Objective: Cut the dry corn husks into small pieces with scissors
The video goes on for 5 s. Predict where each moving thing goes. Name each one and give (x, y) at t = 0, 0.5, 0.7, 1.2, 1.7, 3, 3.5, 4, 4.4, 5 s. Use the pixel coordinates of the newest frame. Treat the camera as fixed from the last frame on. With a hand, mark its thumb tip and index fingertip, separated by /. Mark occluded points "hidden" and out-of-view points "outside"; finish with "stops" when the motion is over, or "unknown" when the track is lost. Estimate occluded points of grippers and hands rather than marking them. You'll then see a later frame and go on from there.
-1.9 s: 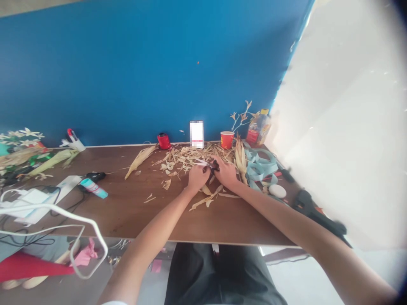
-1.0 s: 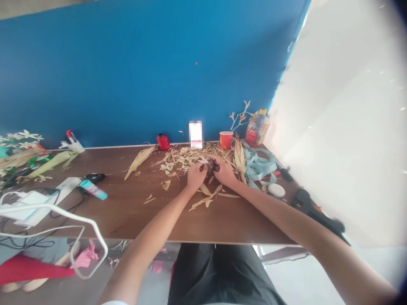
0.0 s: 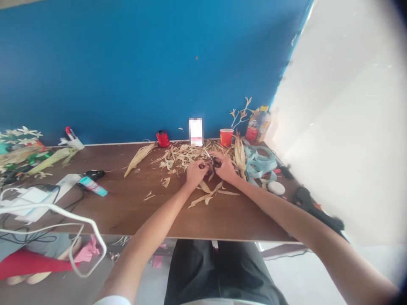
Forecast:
left hand: (207, 166)/(206, 170) (206, 161)/(206, 167) (207, 162)/(207, 164) (205, 162)/(207, 164) (206, 164)/(208, 159) (208, 165)/(211, 165) (208, 164)/(211, 164) (209, 163)/(212, 163) (208, 164)/(209, 160) (206, 163)/(208, 161)

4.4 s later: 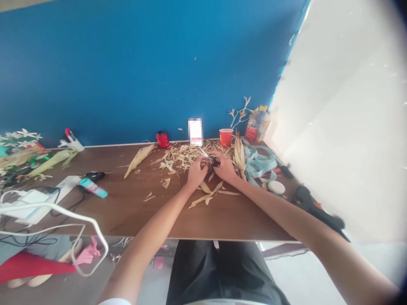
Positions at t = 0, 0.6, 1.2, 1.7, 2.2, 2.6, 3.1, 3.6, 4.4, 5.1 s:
left hand: (207, 164)/(209, 160) (206, 164)/(207, 161) (206, 164)/(211, 160) (206, 163)/(211, 159) (206, 162)/(211, 159) (208, 163)/(211, 162) (208, 164)/(210, 165) (210, 166)/(211, 170) (209, 166)/(209, 171) (209, 164)/(209, 167)

